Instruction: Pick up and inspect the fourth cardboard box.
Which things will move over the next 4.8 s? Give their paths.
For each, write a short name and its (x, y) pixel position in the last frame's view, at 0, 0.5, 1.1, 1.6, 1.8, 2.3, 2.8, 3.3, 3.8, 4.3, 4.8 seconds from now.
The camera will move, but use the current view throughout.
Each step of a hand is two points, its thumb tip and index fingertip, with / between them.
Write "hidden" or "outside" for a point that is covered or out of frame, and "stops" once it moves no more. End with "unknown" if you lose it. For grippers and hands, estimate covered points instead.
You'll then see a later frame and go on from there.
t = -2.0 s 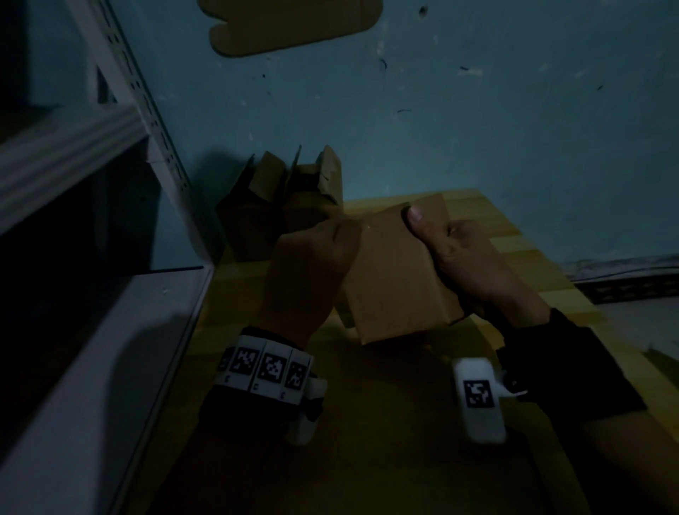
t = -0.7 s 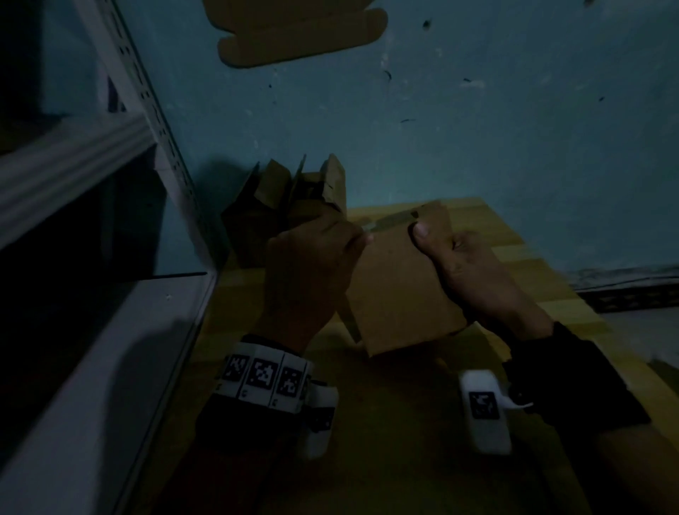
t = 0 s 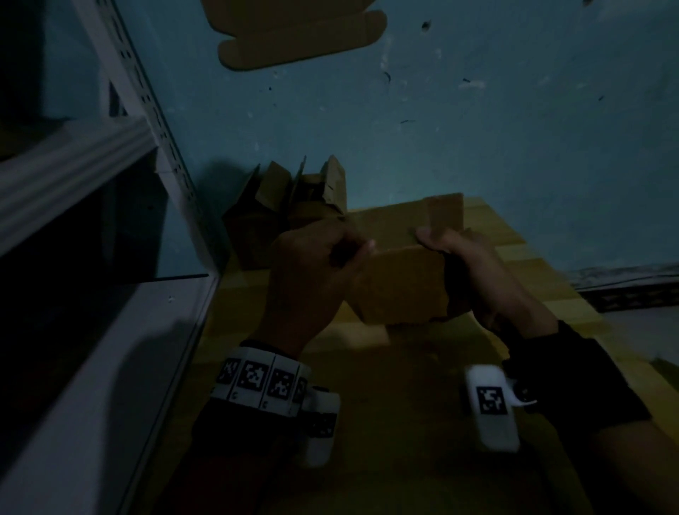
small brown cardboard box: (408, 262) (422, 236) (410, 231) (420, 246) (418, 254) (421, 269) (421, 264) (417, 239) (416, 239) (417, 239) (410, 248)
strip of clear tape: hidden (371, 217) (351, 230) (350, 234) (350, 234) (354, 240) (359, 241) hidden hidden hidden hidden
left hand: (368, 242)/(360, 243) (343, 223)/(342, 221) (361, 235)/(343, 243) (343, 216)/(337, 226) (348, 216)/(341, 226) (322, 208)/(333, 216) (366, 235)/(366, 236) (395, 247)/(364, 239) (372, 233)/(366, 250) (367, 234)/(369, 250) (370, 264)/(369, 252)
right hand: (420, 226)/(416, 244) (448, 215)/(439, 239) (419, 232)/(417, 233) (458, 217)/(437, 242) (461, 214)/(439, 225) (469, 214)/(459, 230) (467, 209)/(447, 224) (447, 208)/(456, 254) (450, 217)/(446, 250) (457, 216)/(451, 248) (420, 244)/(422, 256)

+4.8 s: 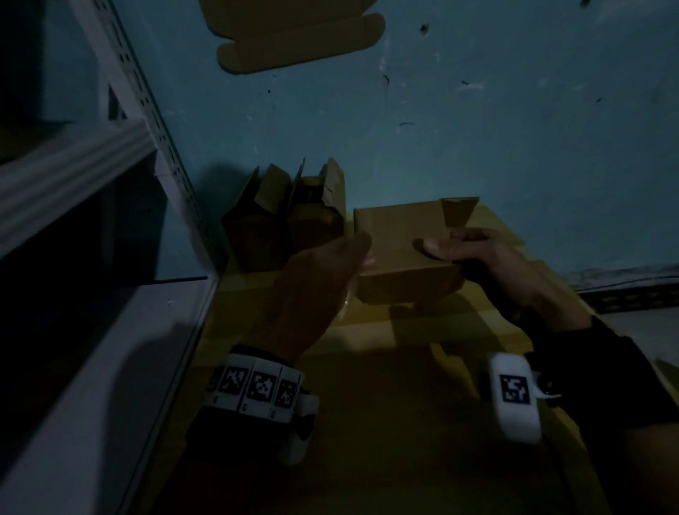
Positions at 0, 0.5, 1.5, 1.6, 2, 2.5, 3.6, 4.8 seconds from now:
small brown cardboard box: (408, 251) (419, 257) (419, 259) (423, 251) (421, 248) (410, 251) (414, 264) (405, 274)
left hand: (369, 267)/(368, 255) (383, 270)/(372, 267) (368, 247)/(369, 281) (369, 238)/(372, 270) (383, 276)/(370, 271) (357, 230)/(365, 252) (369, 248)/(366, 271) (337, 224)/(352, 239)
right hand: (419, 246)/(421, 258) (393, 255)/(410, 262) (408, 258)/(409, 252) (418, 252)/(415, 245) (419, 243)/(415, 235) (412, 245)/(403, 240) (407, 261)/(401, 248) (418, 267)/(401, 257)

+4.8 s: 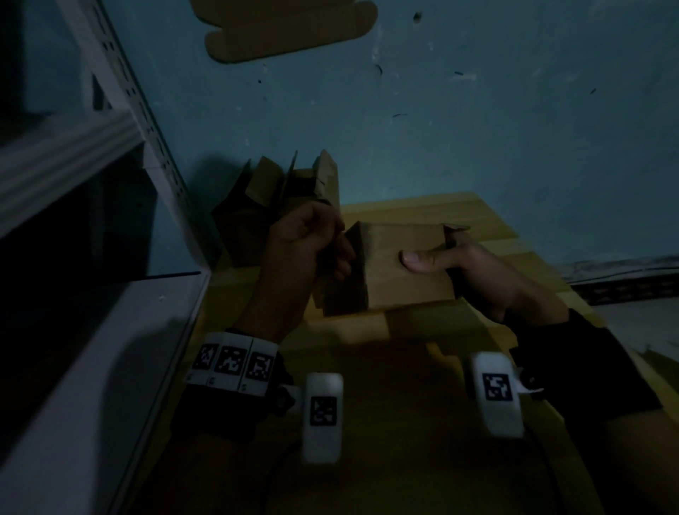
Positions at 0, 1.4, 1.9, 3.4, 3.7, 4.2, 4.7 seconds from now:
small brown cardboard box: (397, 267) (392, 268) (389, 287) (389, 282) (389, 285) stops
strip of clear tape: hidden hidden hidden (323, 246) (318, 239) (327, 235) (342, 244)
left hand: (328, 216)/(343, 232) (342, 244)/(362, 218) (334, 254)/(340, 254) (327, 252)/(337, 248) (311, 240)/(340, 246) (328, 228)/(339, 232) (349, 238)/(363, 250)
right hand: (410, 260)/(393, 250) (393, 260)/(387, 247) (387, 287)/(383, 260) (397, 277)/(386, 256) (392, 281)/(383, 260) (391, 303)/(384, 270) (389, 306)/(384, 275)

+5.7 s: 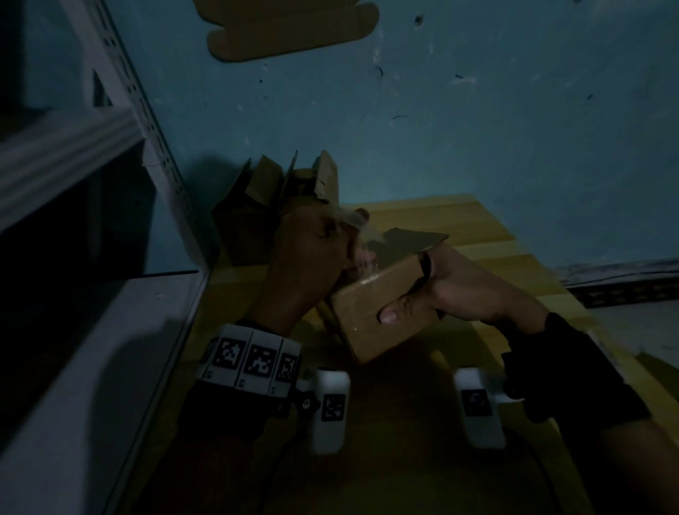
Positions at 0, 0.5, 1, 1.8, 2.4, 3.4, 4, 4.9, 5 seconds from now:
small brown cardboard box: (385, 295) (380, 294) (382, 290) (381, 290) (380, 287) (379, 282) (416, 244) (407, 243) (408, 241)
strip of clear tape: (353, 225) (328, 230) (332, 270) (362, 262) (364, 264) (351, 229) (297, 279) (289, 284) (299, 284)
left hand: (361, 210)/(369, 240) (357, 248)/(368, 247) (331, 280)/(339, 269) (359, 269)/(360, 243) (376, 275)/(363, 227) (338, 210)/(339, 213) (305, 282)/(285, 290) (273, 283)/(279, 275) (279, 272)/(276, 262)
right hand: (384, 315)/(380, 290) (387, 316)/(383, 296) (387, 313)/(375, 287) (382, 303)/(376, 282) (376, 305)/(369, 276) (377, 309)/(373, 281) (411, 242)/(414, 243) (402, 240)/(404, 237) (405, 239)/(403, 234)

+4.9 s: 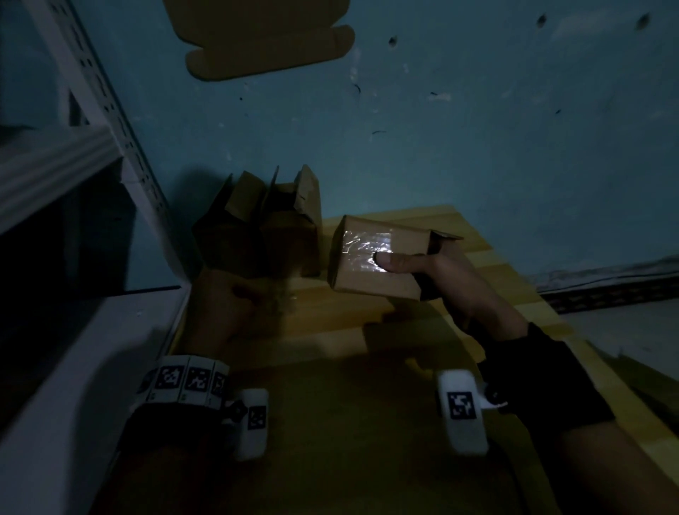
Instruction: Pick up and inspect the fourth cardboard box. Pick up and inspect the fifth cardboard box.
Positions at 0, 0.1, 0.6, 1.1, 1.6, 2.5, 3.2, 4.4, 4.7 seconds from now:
small brown cardboard box: (382, 258) (382, 256) (355, 274) (353, 274) (353, 276) (365, 284) (357, 287) (354, 281) (362, 282)
left hand: (253, 299)/(259, 290) (258, 288)/(256, 278) (354, 283)/(330, 223) (349, 297)/(330, 229) (336, 259)/(328, 236) (358, 264)/(347, 243) (346, 261)/(343, 249) (343, 256)/(335, 228) (352, 259)/(349, 229)
right hand: (375, 255)/(380, 251) (379, 254)/(378, 248) (367, 259)/(355, 258) (364, 256)/(353, 258) (384, 234)/(368, 258) (398, 234)/(403, 275) (384, 244)/(376, 279) (373, 242)/(367, 266) (393, 244)/(383, 264)

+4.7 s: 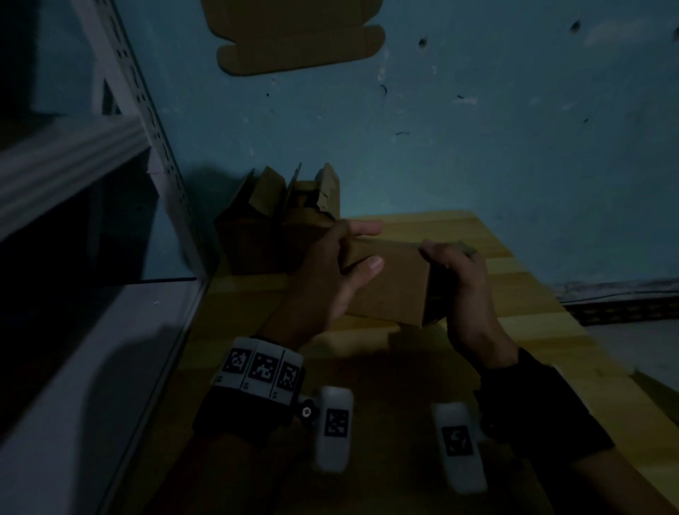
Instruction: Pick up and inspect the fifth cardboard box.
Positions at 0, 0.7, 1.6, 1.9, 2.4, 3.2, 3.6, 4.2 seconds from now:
small brown cardboard box: (389, 281) (375, 280) (381, 289) (392, 274) (388, 283) (392, 285) stops
left hand: (380, 258)/(377, 228) (387, 246)/(354, 228) (372, 276)/(368, 239) (365, 233)/(365, 228) (395, 270)/(377, 254) (390, 275)/(378, 257) (397, 298)/(372, 254) (393, 305)/(375, 253)
right hand: (424, 245)/(414, 265) (412, 241)/(400, 271) (416, 240)/(416, 275) (441, 227)/(441, 255) (429, 229)/(423, 260) (431, 227)/(427, 253) (429, 228)/(427, 256) (430, 229)/(429, 261)

